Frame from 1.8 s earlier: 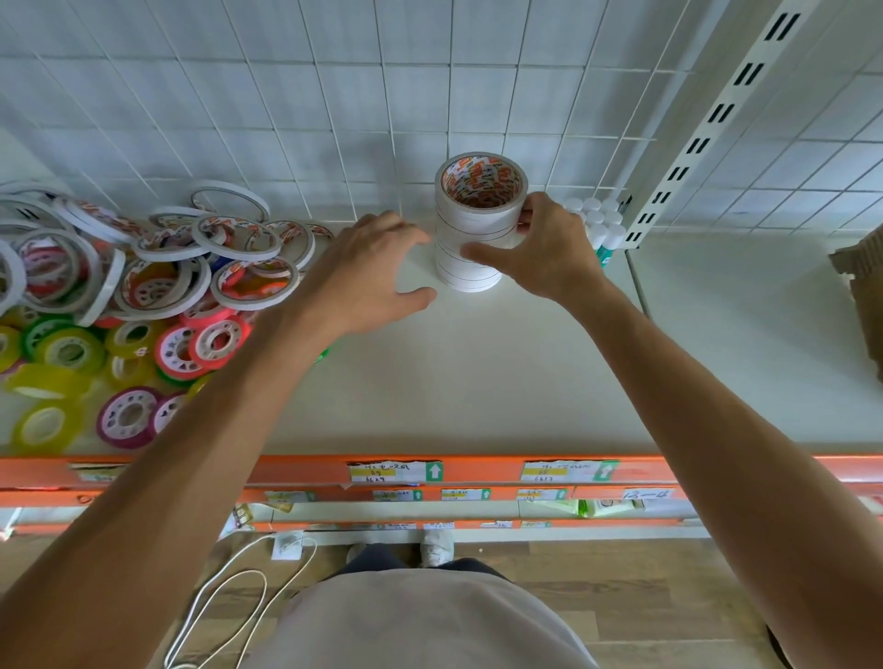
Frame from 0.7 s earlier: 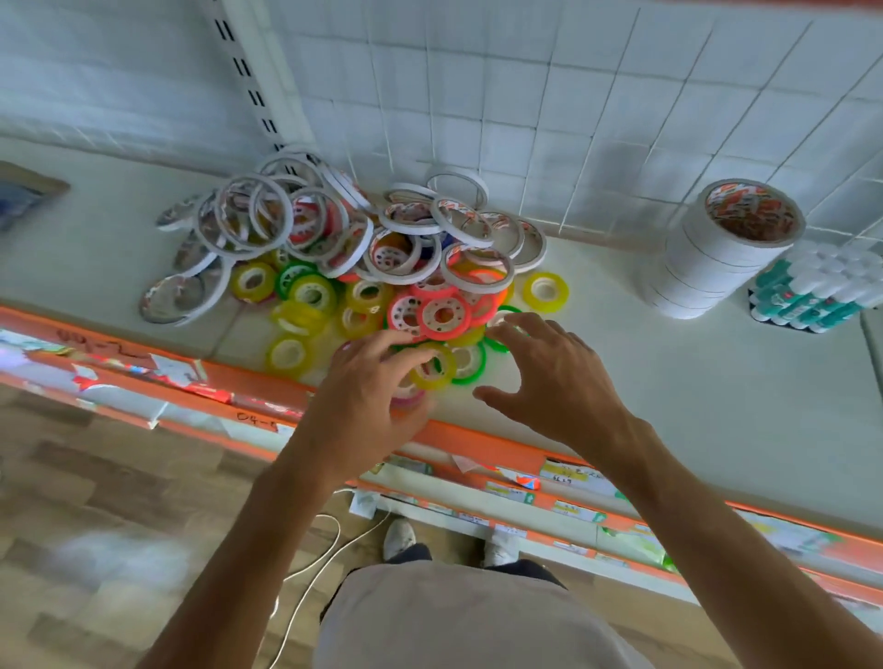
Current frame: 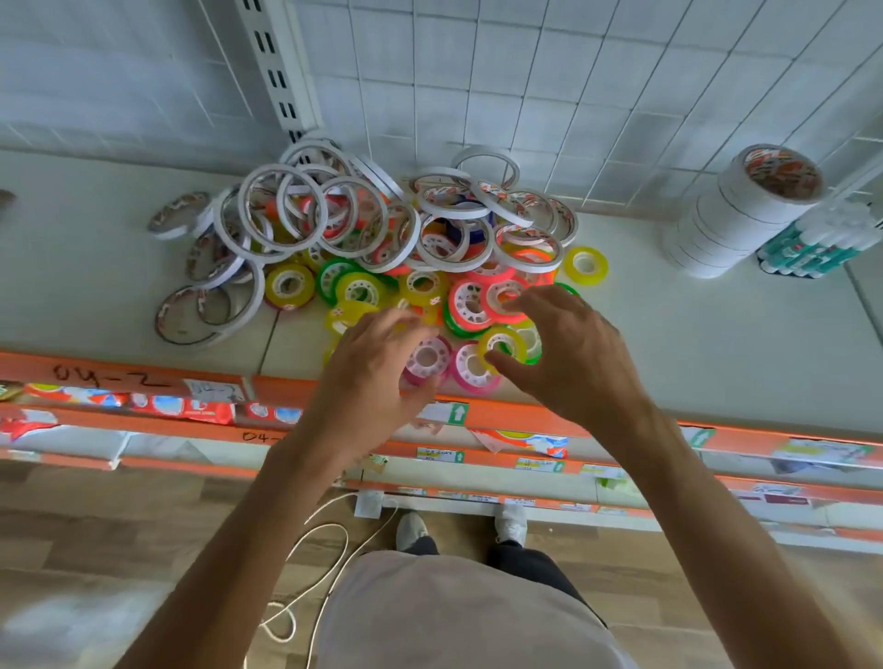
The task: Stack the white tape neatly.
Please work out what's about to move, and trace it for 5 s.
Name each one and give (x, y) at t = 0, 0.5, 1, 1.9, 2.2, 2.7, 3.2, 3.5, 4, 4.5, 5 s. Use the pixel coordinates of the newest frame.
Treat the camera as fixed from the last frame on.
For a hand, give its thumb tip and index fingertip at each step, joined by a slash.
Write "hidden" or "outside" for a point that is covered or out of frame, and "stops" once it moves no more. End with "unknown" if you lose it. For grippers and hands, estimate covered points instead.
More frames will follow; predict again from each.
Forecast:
white tape roll: (502, 204) (504, 206) (505, 205) (631, 292) (708, 324) (748, 318) (733, 313) (733, 311) (738, 312) (763, 312) hidden
white tape roll: (451, 201) (451, 201) (459, 201) (560, 272) (652, 326) (709, 352) (690, 336) (693, 336) (704, 339) (751, 329) (748, 307)
left hand: (433, 374)/(430, 334) (429, 271)/(430, 216) (475, 224)/(443, 186) (574, 308)/(537, 244) (672, 361)/(629, 296) (725, 381)/(684, 325) (706, 359)/(662, 312) (708, 359)/(664, 311) (723, 364)/(671, 313) (767, 362)/(707, 287) (777, 335)/(703, 273)
right hand: (491, 355)/(507, 304) (497, 219)/(510, 203) (497, 214)/(507, 223) (607, 322)/(653, 273) (683, 354)/(736, 298) (725, 344)/(773, 296) (709, 335)/(748, 285) (708, 331)/(747, 284) (709, 337)/(749, 282) (761, 374)/(780, 319) (759, 374)/(777, 327)

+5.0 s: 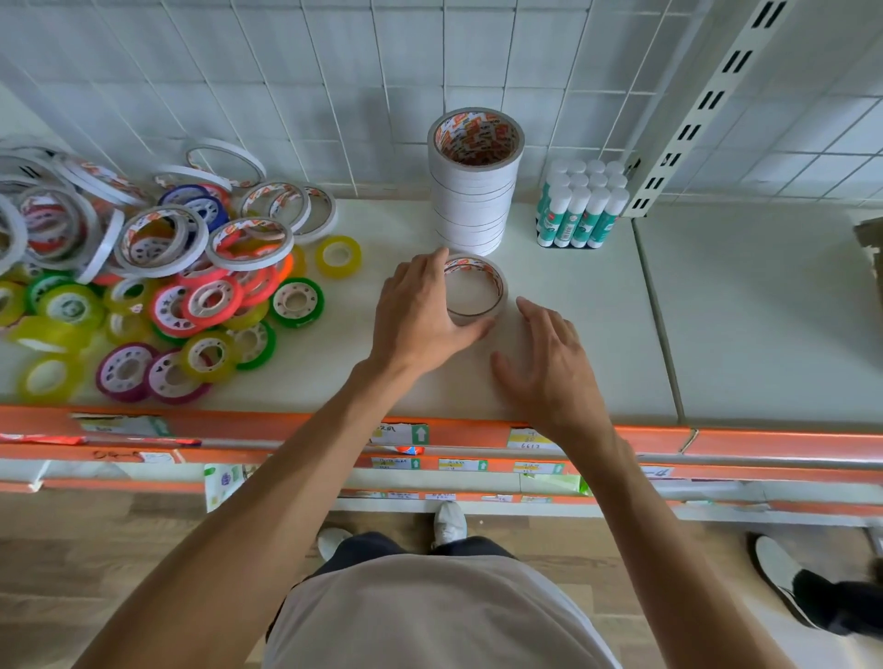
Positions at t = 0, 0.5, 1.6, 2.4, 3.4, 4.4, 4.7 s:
white tape roll: (250, 243) (250, 243) (250, 243) (250, 243) (250, 243) (273, 256) (365, 310)
white tape roll: (161, 243) (161, 243) (161, 243) (161, 243) (161, 243) (170, 245) (215, 292)
left hand: (498, 315)/(441, 254) (491, 325)/(442, 253) (466, 336)/(444, 279) (459, 335)/(437, 272) (217, 338)/(199, 285) (183, 285)/(155, 212) (219, 342)/(213, 250)
right hand: (500, 358)/(523, 305) (499, 356)/(520, 304) (488, 332)/(510, 298) (481, 325)/(505, 294) (271, 297)/(272, 239) (226, 292)/(282, 226) (316, 344)/(379, 280)

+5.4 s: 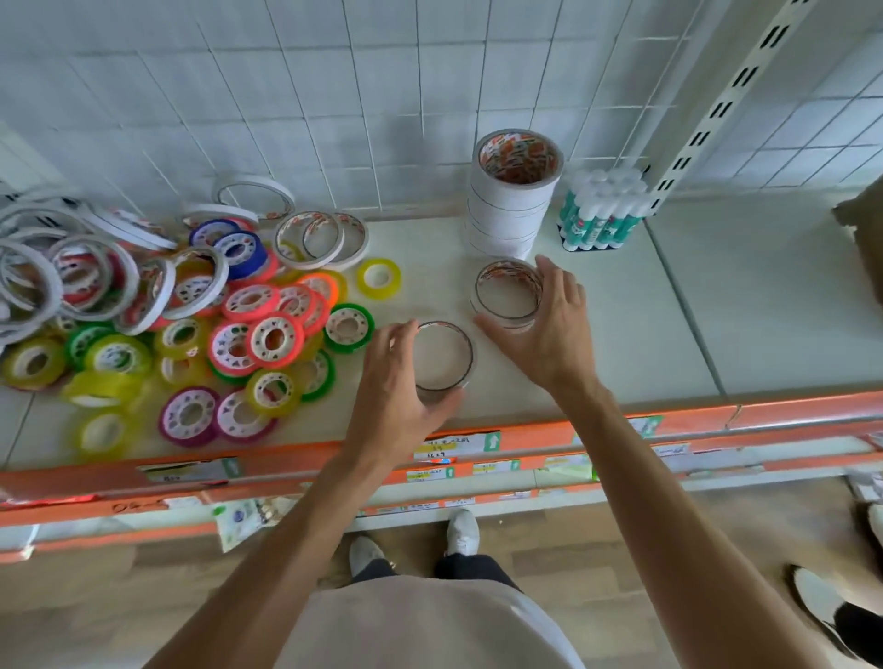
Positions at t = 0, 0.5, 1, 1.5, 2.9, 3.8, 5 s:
white tape roll: (437, 356) (438, 352) (439, 351) (438, 351) (515, 286) stops
left hand: (461, 389)/(416, 326) (459, 383)/(413, 322) (463, 382)/(413, 322) (462, 383)/(413, 324) (543, 307)/(492, 268) (545, 309)/(491, 275) (543, 312)/(485, 269)
right hand: (478, 316)/(540, 263) (482, 319)/(543, 259) (481, 317)/(545, 258) (479, 317)/(544, 262) (549, 348)/(578, 307) (557, 348)/(573, 317) (557, 348)/(575, 309)

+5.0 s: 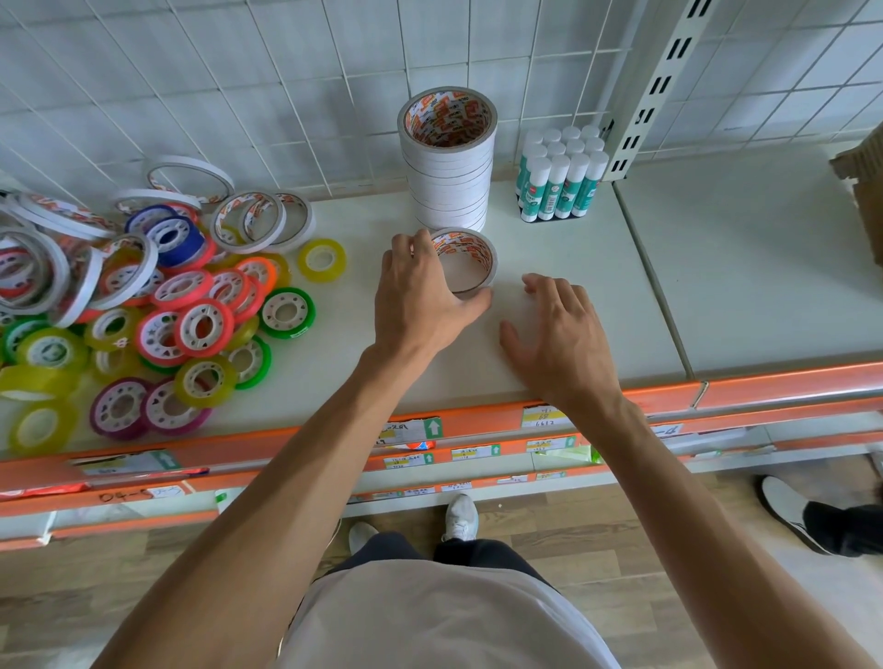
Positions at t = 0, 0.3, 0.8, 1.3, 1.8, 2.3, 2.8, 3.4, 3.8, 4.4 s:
thin white tape roll: (18, 270) (18, 270) (18, 270) (18, 270) (18, 270) (18, 270) outside outside outside (51, 404)
thin white tape roll: (24, 269) (24, 269) (24, 269) (24, 269) (24, 269) (24, 269) (24, 269) (18, 275) outside (247, 322)
left hand: (488, 288)/(428, 245) (476, 306)/(398, 230) (353, 353)/(298, 301) (65, 416)/(30, 383) outside outside outside outside outside (128, 434)/(47, 349)
right hand: (506, 327)/(527, 285) (509, 326)/(529, 281) (399, 331)/(405, 293) (157, 361)/(161, 325) (42, 372)/(51, 333) outside outside/(5, 356) outside outside (193, 363)/(237, 272)

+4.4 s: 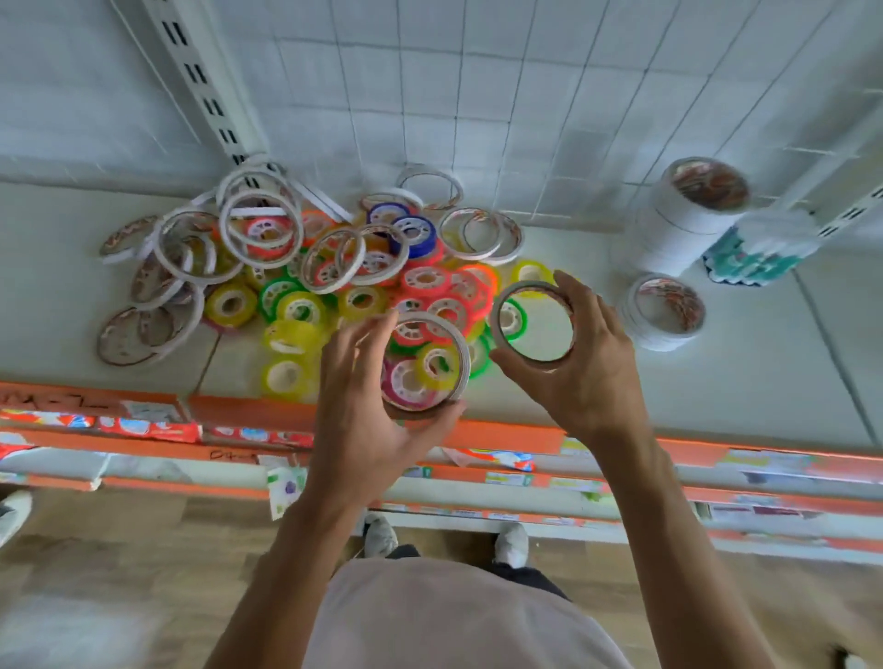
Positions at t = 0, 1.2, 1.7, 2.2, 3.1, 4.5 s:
thin white tape roll: (422, 363) (612, 391) (633, 401) (651, 400) (638, 383) (685, 287)
thin white tape roll: (534, 324) (675, 307) (680, 305) (675, 302) (678, 302) (676, 310)
left hand: (459, 401)/(393, 314) (648, 422)/(587, 345) (666, 438)/(607, 353) (691, 438)/(621, 353) (669, 418)/(609, 336) (708, 322)/(654, 246)
right hand: (494, 351)/(546, 281) (648, 327)/(702, 279) (654, 331)/(712, 276) (658, 335)/(714, 276) (658, 333)/(718, 273) (650, 343)/(702, 292)

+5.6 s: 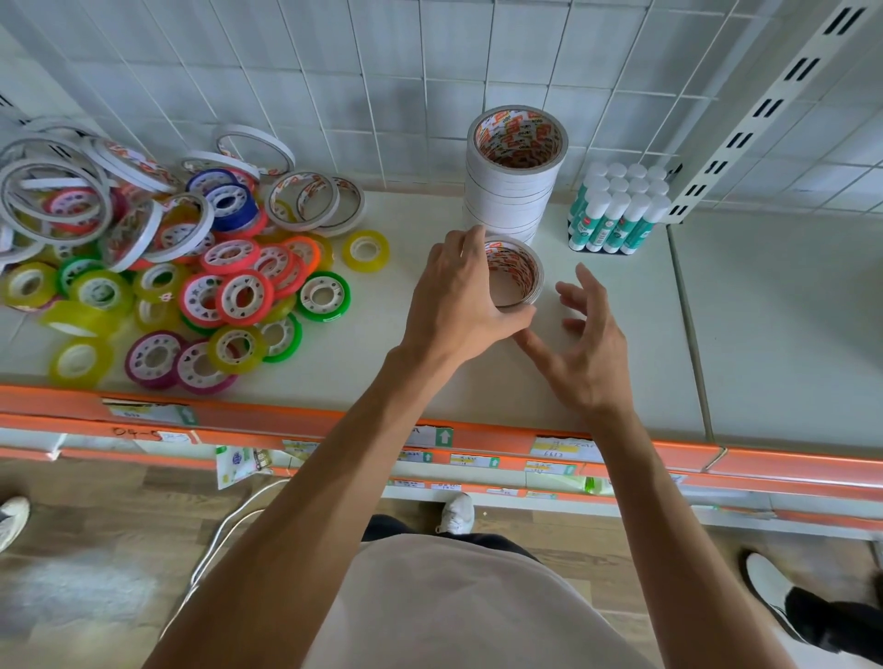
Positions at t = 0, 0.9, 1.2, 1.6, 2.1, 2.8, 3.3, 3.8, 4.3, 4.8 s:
left hand: (531, 305)/(480, 232) (469, 322)/(453, 248) (468, 313)/(453, 249) (472, 312)/(455, 246) (476, 318)/(457, 246) (442, 332)/(428, 253) (230, 319)/(214, 265) (43, 350)/(29, 313) outside (57, 273)/(49, 207)
right hand: (517, 326)/(578, 269) (514, 316)/(551, 263) (499, 323)/(533, 266) (494, 321)/(531, 271) (495, 319)/(532, 272) (487, 331)/(540, 259) (305, 320)/(325, 253) (144, 333)/(163, 278) (100, 293)/(114, 226) (116, 278)/(160, 191)

